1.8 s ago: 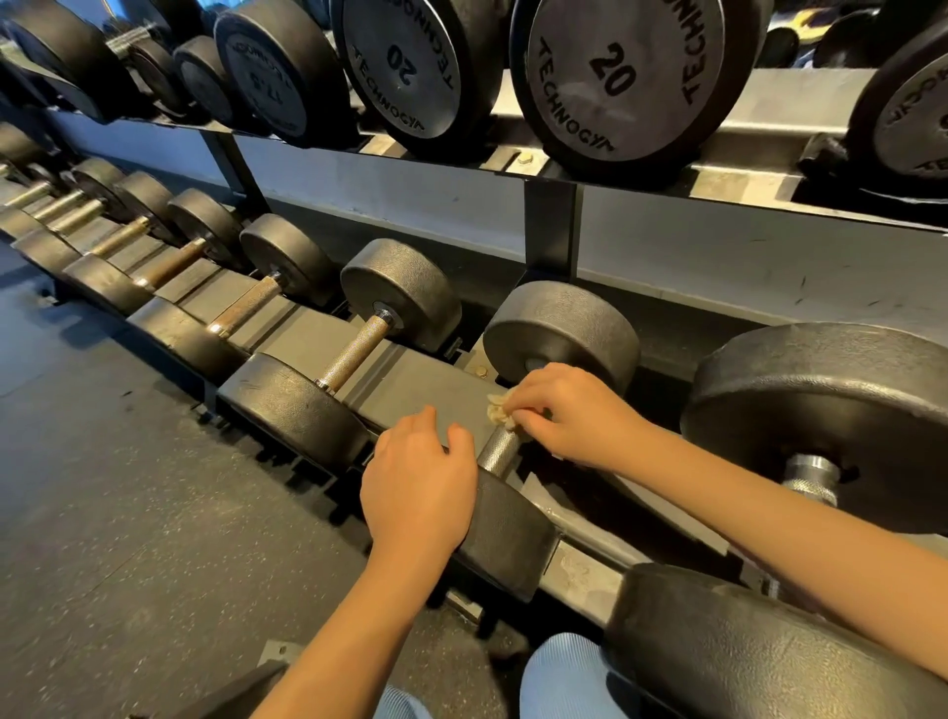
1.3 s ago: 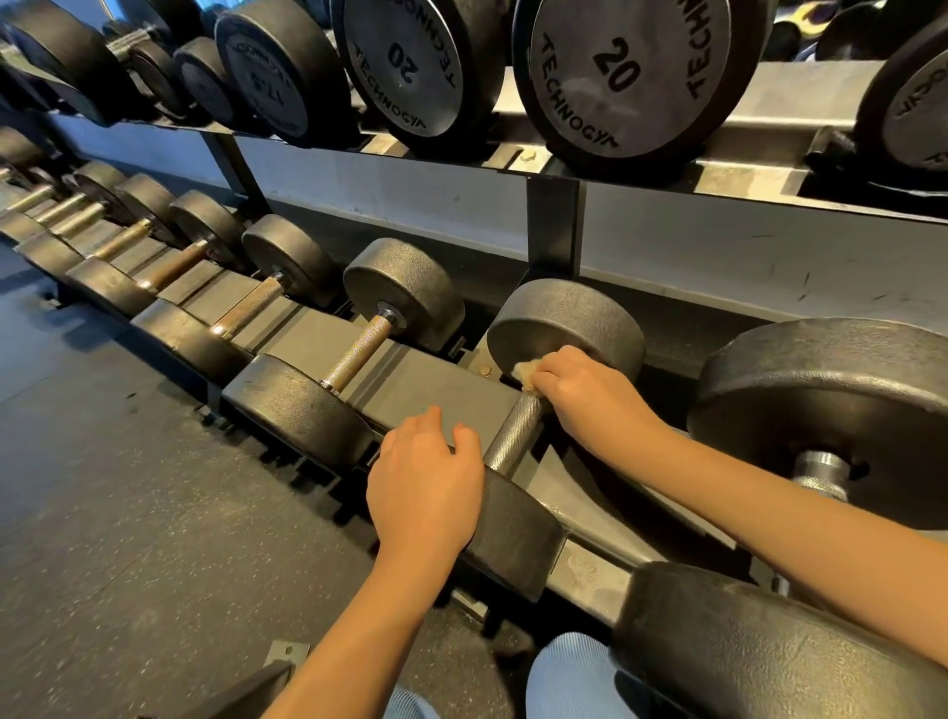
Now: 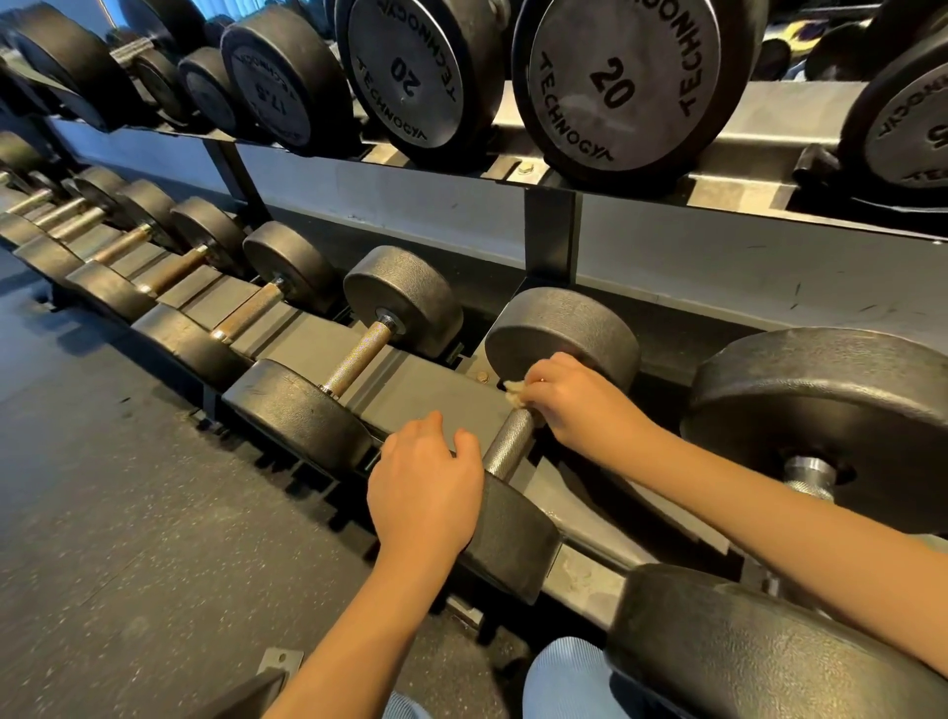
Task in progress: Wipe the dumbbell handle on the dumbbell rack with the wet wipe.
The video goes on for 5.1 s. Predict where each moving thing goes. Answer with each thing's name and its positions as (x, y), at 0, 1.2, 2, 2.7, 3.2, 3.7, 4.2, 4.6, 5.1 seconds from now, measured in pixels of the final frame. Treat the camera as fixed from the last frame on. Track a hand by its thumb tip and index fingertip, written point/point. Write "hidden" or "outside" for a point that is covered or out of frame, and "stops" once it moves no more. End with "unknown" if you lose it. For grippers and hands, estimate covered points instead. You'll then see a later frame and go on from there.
crumpled beige wet wipe: (514, 393) (533, 380) (493, 430) (506, 386) (654, 313) outside outside outside outside
left hand: (453, 424)/(441, 419) (532, 383)/(517, 394) (506, 430)/(485, 442) (516, 385)/(493, 410) (676, 327)/(673, 286) outside (746, 57)/(742, 49) outside outside
right hand: (535, 409)/(519, 399) (573, 362)/(563, 310) (575, 363)/(564, 311) (579, 364)/(566, 319) (668, 297)/(656, 296) outside outside outside outside

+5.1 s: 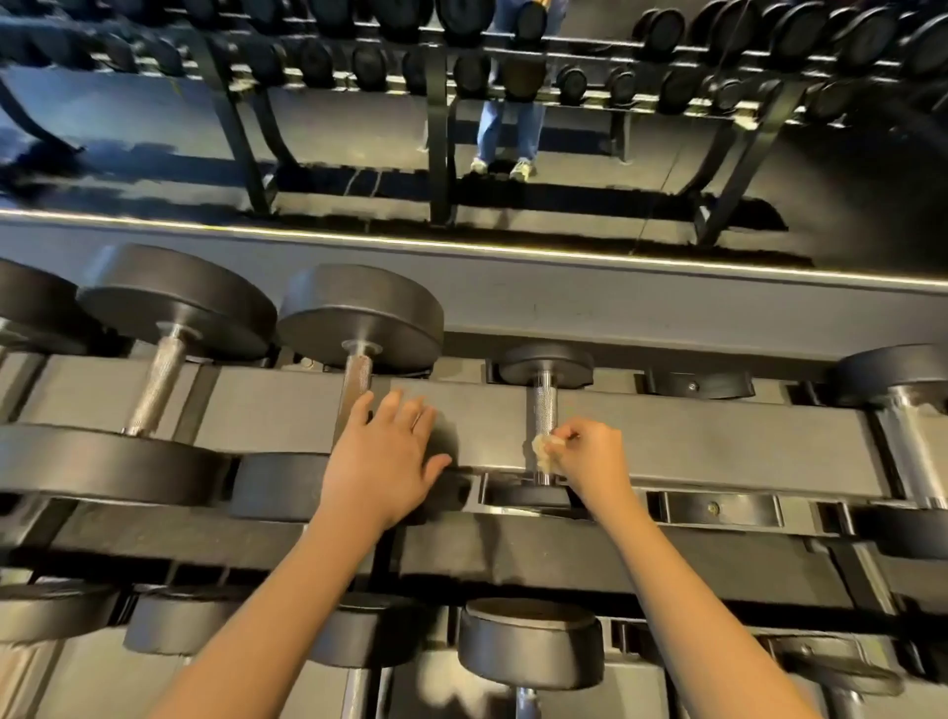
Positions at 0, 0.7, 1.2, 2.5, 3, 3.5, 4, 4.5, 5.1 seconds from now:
crumpled beige wet wipe: (547, 451) (543, 388) (539, 397) (536, 416) (541, 399) (539, 427) (536, 438) (429, 429) (358, 422)
left hand: (449, 444)/(434, 390) (450, 445)/(431, 396) (449, 445)/(431, 396) (447, 441)/(423, 405) (447, 440)/(422, 405) (446, 440)/(422, 403) (442, 431)/(421, 400) (327, 424)/(334, 402) (291, 412)/(299, 393)
right hand: (554, 443)/(555, 453) (554, 386)/(554, 383) (544, 394)/(547, 394) (545, 411)/(542, 407) (551, 392)/(551, 392) (543, 424)/(548, 426) (546, 432)/(551, 433) (430, 429)/(427, 414) (353, 432)/(358, 420)

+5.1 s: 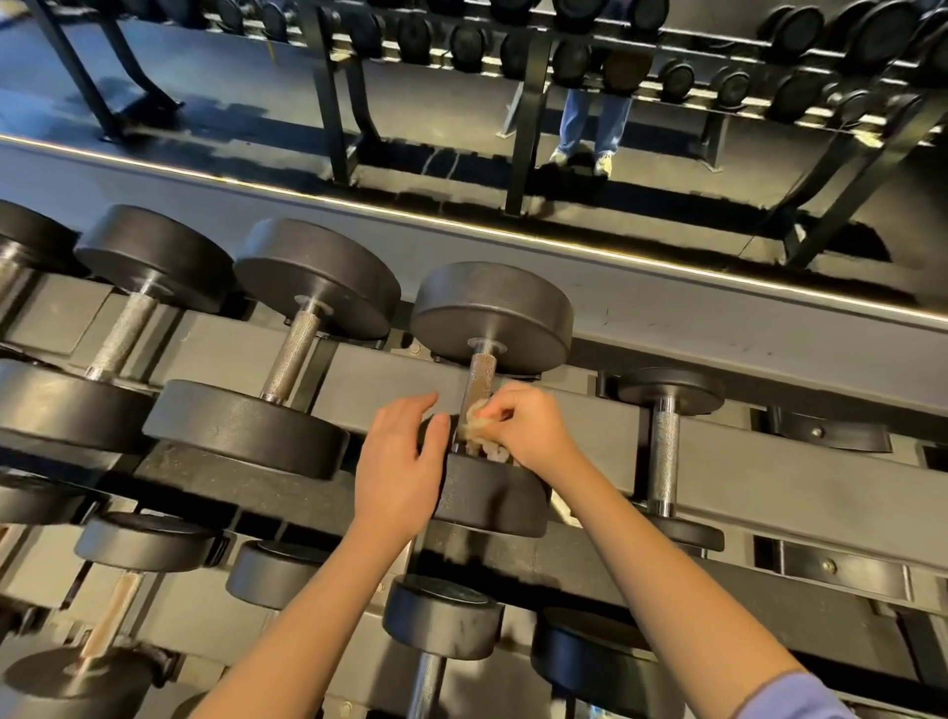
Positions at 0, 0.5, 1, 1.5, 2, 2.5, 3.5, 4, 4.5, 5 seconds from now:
crumpled beige wet wipe: (478, 422) (473, 421) (464, 388) (474, 394) (481, 369) (469, 403) (465, 370) (439, 417) (287, 348) (263, 320)
left hand: (442, 411)/(438, 389) (430, 410)/(433, 393) (430, 411)/(429, 391) (440, 413)/(431, 390) (441, 409)/(440, 381) (462, 399)/(478, 382) (468, 361)/(462, 368) (447, 413)/(430, 425) (289, 347)/(272, 357) (264, 317)/(257, 322)
right hand: (473, 432)/(479, 420) (475, 416)/(476, 405) (467, 379)/(458, 382) (481, 384)/(473, 379) (496, 359)/(488, 364) (475, 396)/(481, 393) (490, 402)/(482, 404) (480, 404)/(470, 418) (372, 390)/(394, 416) (278, 359)/(270, 385)

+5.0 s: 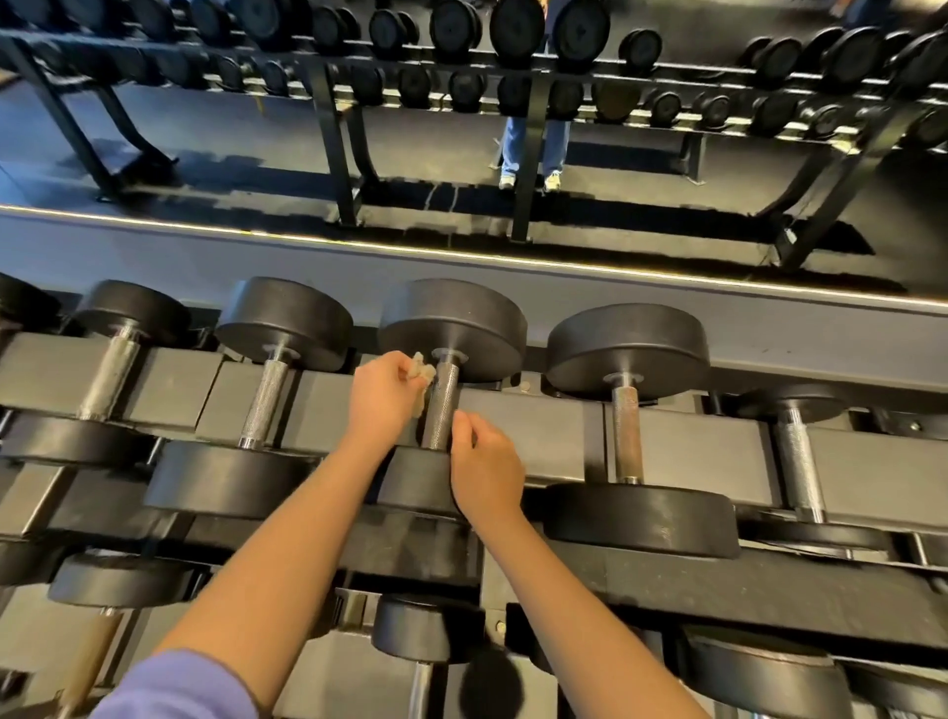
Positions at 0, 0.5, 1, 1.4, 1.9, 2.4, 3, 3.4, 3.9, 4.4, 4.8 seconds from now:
crumpled beige wet wipe: (422, 377) (423, 419) (426, 420) (424, 415) (444, 411) (451, 408) (447, 377) (438, 427) (440, 424) (445, 414) (416, 397)
left hand: (422, 373)/(416, 379) (425, 421)/(420, 417) (428, 423)/(420, 421) (433, 419)/(421, 420) (452, 403)/(447, 390) (412, 350)/(406, 305) (405, 344)/(405, 305) (404, 340)/(406, 305) (404, 339)/(409, 304) (405, 339)/(408, 304) (381, 383)/(385, 356)
right hand: (460, 414)/(449, 439) (462, 412)/(447, 437) (466, 414)/(449, 439) (466, 414)/(451, 439) (445, 391)/(441, 409) (450, 392)/(458, 400) (455, 369)/(453, 378) (436, 427)/(442, 421) (436, 417)/(445, 422) (438, 412)/(453, 416) (415, 391)/(419, 395)

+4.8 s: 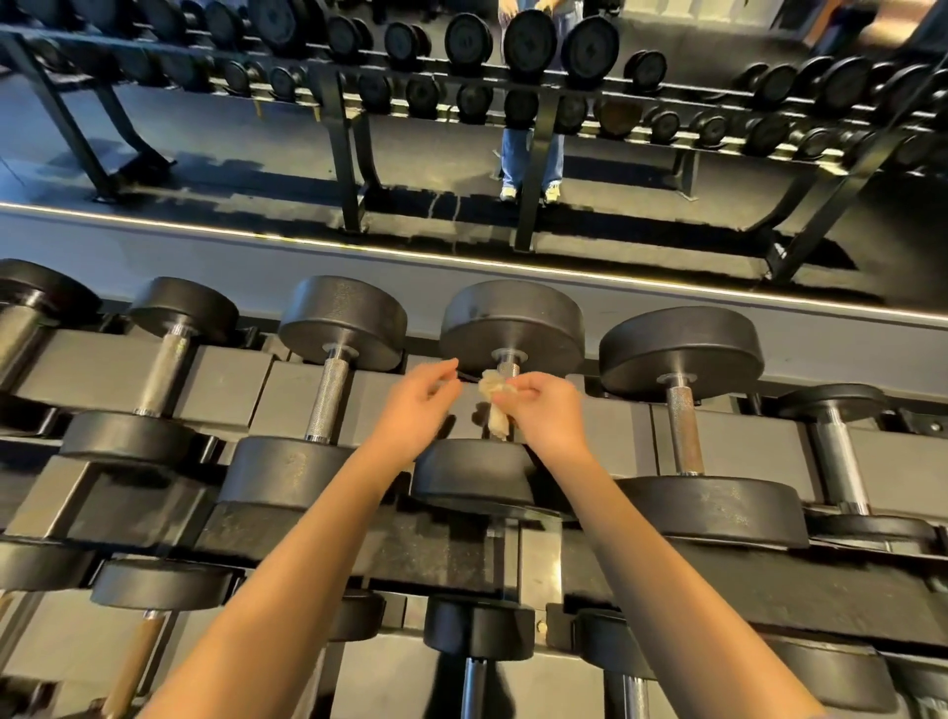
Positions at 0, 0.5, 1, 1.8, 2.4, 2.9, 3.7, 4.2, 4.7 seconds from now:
crumpled beige wet wipe: (493, 394) (379, 400) (309, 381) (322, 357) (317, 381) (315, 371) (319, 372) (327, 369) (331, 371)
left hand: (457, 380)/(455, 354) (381, 387)/(380, 382) (315, 371)/(307, 368) (326, 353)/(318, 369) (326, 372)/(310, 385) (324, 361)/(315, 372) (300, 349)/(310, 345) (297, 323)/(305, 300) (293, 328)/(298, 297)
right hand: (492, 388)/(496, 392) (415, 390)/(398, 381) (329, 435)/(342, 421) (338, 399)/(347, 391) (340, 398)/(346, 393) (340, 402)/(349, 396) (325, 368)/(319, 360) (328, 361)/(323, 372) (334, 363)/(328, 373)

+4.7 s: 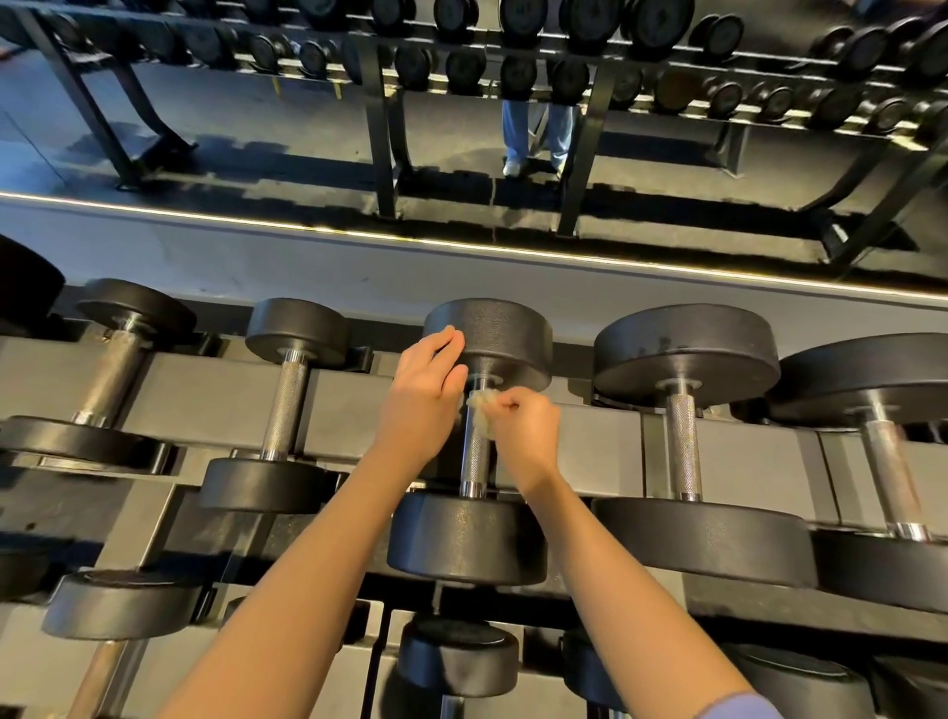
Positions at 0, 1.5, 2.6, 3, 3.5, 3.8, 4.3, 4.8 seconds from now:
crumpled beige wet wipe: (484, 406) outside outside outside outside outside outside outside
left hand: (456, 364)/(454, 326) outside/(589, 694) outside/(618, 679) outside/(615, 681) outside/(620, 683) outside/(620, 683) outside/(615, 688) outside/(614, 693)
right hand: (488, 397)/(482, 409) outside (645, 718)/(640, 716) (639, 717)/outside outside outside outside/(632, 711) outside

